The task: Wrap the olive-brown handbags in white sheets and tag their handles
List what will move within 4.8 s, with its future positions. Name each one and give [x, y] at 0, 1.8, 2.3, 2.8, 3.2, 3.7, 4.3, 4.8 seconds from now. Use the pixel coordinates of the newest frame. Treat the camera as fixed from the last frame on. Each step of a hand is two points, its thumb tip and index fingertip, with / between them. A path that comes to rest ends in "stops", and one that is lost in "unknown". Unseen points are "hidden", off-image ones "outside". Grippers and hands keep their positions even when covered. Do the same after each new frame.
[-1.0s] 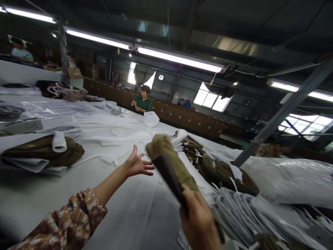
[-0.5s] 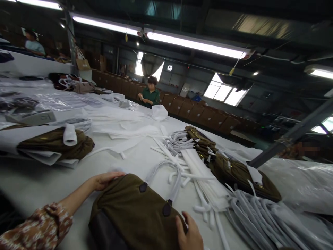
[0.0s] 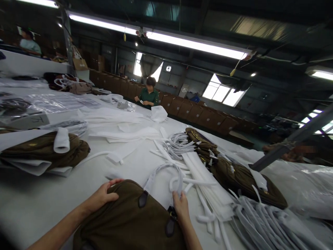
olive-brown handbag: [130, 221] [130, 235] [131, 230] [133, 236] [137, 242] [139, 235] stops
right hand: [175, 189]/[174, 187] [169, 186]/[172, 187] [167, 182]/[167, 179] [163, 183]/[169, 177] outside outside [167, 249]/[169, 226] outside

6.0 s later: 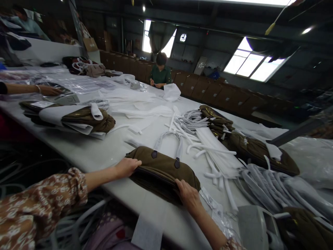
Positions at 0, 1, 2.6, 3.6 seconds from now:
left hand: [134, 170]/[137, 170] [134, 157]/[132, 152] [133, 151]/[133, 152] [127, 159]/[123, 156]
right hand: [178, 188]/[176, 183] [163, 192]/[162, 179] [161, 195]/[162, 181] [164, 186]/[165, 175]

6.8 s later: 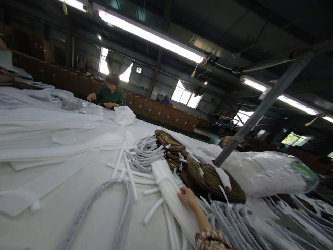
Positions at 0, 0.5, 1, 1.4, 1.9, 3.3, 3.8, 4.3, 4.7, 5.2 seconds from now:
long white foam sheet: hidden [175, 195] outside outside outside outside outside hidden hidden outside
white foam tube: hidden [177, 181] [141, 215] outside outside outside outside outside hidden outside

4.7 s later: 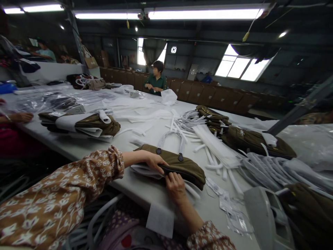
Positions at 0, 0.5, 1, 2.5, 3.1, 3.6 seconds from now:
long white foam sheet: [156, 174] [186, 186] [175, 182] [185, 189] [180, 186] hidden
left hand: [162, 175]/[171, 168] [158, 174]/[173, 169] [158, 173]/[173, 172] [154, 173]/[170, 174] [159, 174]/[172, 172] [162, 174]/[172, 171]
right hand: [168, 177]/[167, 180] [168, 178]/[167, 181] [185, 185]/[183, 181] [205, 185]/[202, 187] [187, 186]/[186, 185] [174, 184]/[177, 169]

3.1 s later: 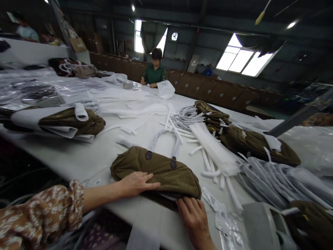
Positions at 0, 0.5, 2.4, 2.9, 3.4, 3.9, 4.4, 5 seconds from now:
olive-brown handbag: [156, 174] [157, 170] [145, 170] [153, 172] [153, 177] stops
short white wrapping sheet: hidden hidden [164, 147] [168, 140] [158, 186] [158, 190] [160, 182] [158, 173]
left hand: [145, 184]/[160, 183] [148, 184]/[160, 181] [153, 183]/[159, 177] [151, 189]/[165, 186] [148, 197]/[157, 194] [146, 189]/[153, 190] [151, 196]/[159, 182] [151, 198]/[157, 178]
right hand: [177, 201]/[176, 199] [161, 201]/[166, 181] [168, 138]/[169, 139] [174, 139]/[169, 140] [167, 204]/[160, 191] [161, 210]/[157, 197] [166, 199]/[163, 183] [157, 199]/[157, 175]

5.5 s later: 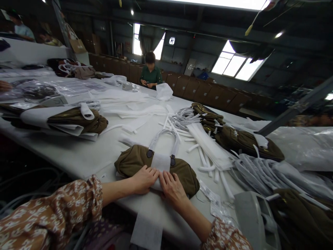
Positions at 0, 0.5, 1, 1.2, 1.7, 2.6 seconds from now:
short white wrapping sheet: [160, 169] [159, 171] [160, 171] [159, 168] [159, 170] [158, 181]
right hand: [161, 189]/[159, 173] [162, 193]/[159, 179] [159, 191]/[161, 175] [162, 181]/[160, 172] [164, 188]/[159, 178] [162, 200]/[155, 197]

